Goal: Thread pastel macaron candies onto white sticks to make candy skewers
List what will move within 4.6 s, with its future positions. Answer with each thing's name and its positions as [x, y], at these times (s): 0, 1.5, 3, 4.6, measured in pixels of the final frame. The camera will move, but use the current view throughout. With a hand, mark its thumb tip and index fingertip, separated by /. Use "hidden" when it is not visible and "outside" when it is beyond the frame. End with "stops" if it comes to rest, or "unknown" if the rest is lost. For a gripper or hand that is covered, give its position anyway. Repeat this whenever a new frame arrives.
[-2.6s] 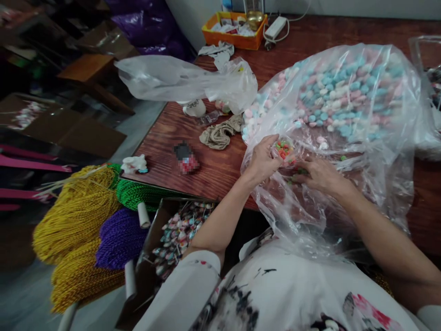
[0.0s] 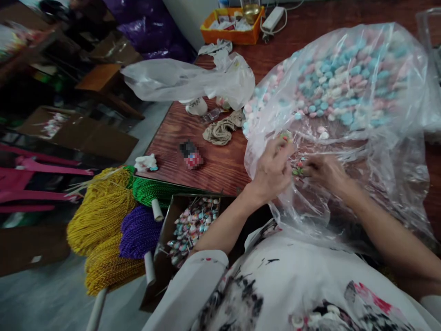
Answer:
left hand: [287, 164]/[296, 151] [280, 189]/[282, 189] [308, 183]/[307, 182] [351, 179]/[354, 179]
right hand: [306, 165]/[303, 167] [312, 169]/[307, 169] [343, 175]/[341, 173] [389, 193]/[396, 189]

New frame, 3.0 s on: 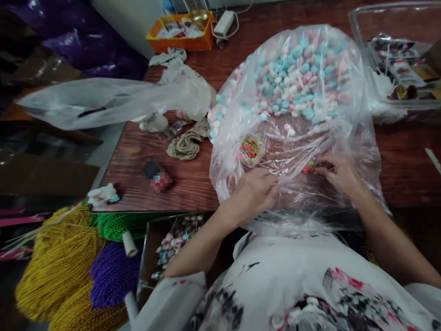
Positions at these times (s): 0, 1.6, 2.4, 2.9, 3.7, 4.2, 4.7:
small clear bag of colorful candies: [252, 149] [252, 149] [252, 149] [256, 151] [224, 148] [194, 169] [194, 169]
large clear bag of pastel macaron candies: [296, 112] [296, 112] [296, 112] [296, 112] [285, 133] [289, 124] [297, 120]
left hand: [277, 184]/[278, 184] [321, 170]/[325, 170] [322, 194]/[325, 191] [248, 155]/[250, 151] [176, 139]/[174, 122] [203, 197]/[203, 179] [247, 178]/[255, 171]
right hand: [313, 169]/[311, 167] [351, 178]/[357, 173] [349, 180]/[355, 174] [261, 151]/[259, 151] [206, 120]/[208, 121] [260, 162]/[246, 157] [347, 204]/[328, 185]

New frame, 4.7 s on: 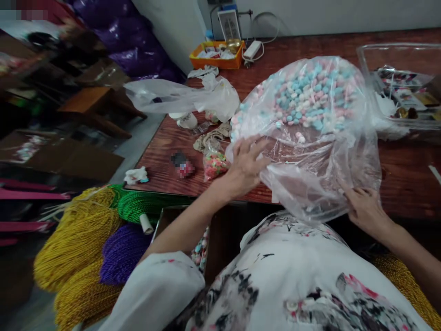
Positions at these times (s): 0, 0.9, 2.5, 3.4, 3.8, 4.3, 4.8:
large clear bag of pastel macaron candies: [308, 127] [323, 134] [318, 135] [304, 137] [303, 138] [305, 133] [305, 127]
left hand: [262, 170]/[269, 164] [260, 196]/[265, 192] [250, 135]/[239, 119] [233, 132]/[232, 119] [256, 151]/[246, 136] [225, 126]/[229, 124] [216, 120]/[220, 118]
right hand: [350, 206]/[332, 187] [362, 181]/[358, 186] [306, 169]/[302, 169] [262, 178]/[262, 181] [262, 213]/[252, 188] [279, 209]/[263, 195] [287, 184]/[278, 181]

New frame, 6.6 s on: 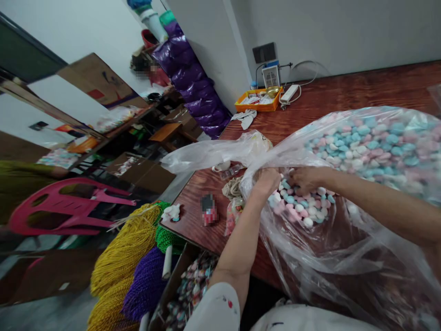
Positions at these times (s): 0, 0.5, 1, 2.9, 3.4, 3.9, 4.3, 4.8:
large clear bag of pastel macaron candies: [351, 184] [350, 187] [351, 189] [352, 188] [350, 185] [362, 195] [353, 188] [361, 190]
left hand: [275, 177]/[274, 177] [274, 170]/[272, 168] [275, 171]/[272, 171] [316, 173]/[310, 163] [312, 180]/[307, 172] [316, 202]/[307, 177] [376, 248]/[392, 243] [414, 264]/[425, 261]
right hand: [299, 193]/[294, 190] [268, 189]/[265, 182] [335, 229]/[330, 225] unknown

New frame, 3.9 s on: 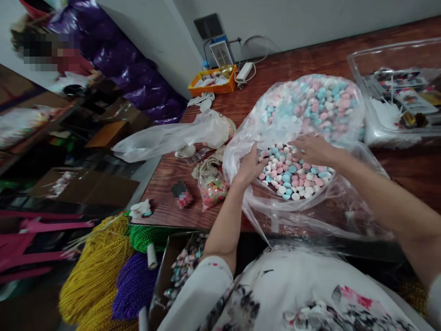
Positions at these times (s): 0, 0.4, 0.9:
left hand: [272, 163]/[263, 145] [317, 185]/[327, 179] [339, 188]/[346, 184]
right hand: [294, 153]/[290, 144] [354, 207]/[341, 198] [367, 208]/[358, 208]

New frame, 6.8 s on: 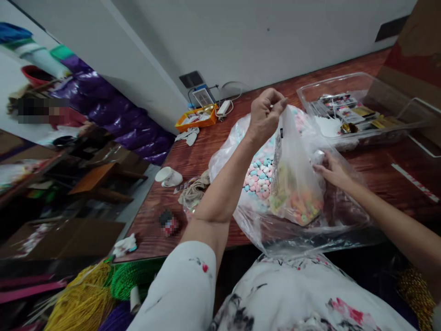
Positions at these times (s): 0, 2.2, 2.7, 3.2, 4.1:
white plastic carrier bag of ring candies: [296, 170] [309, 160] [302, 136] [304, 119] [273, 115]
left hand: [293, 98]/[284, 109] [312, 154]/[301, 163] [304, 156]/[300, 138] [305, 168]/[304, 166] [286, 136]/[287, 134]
right hand: [317, 164]/[318, 152] [295, 193]/[300, 179] unknown

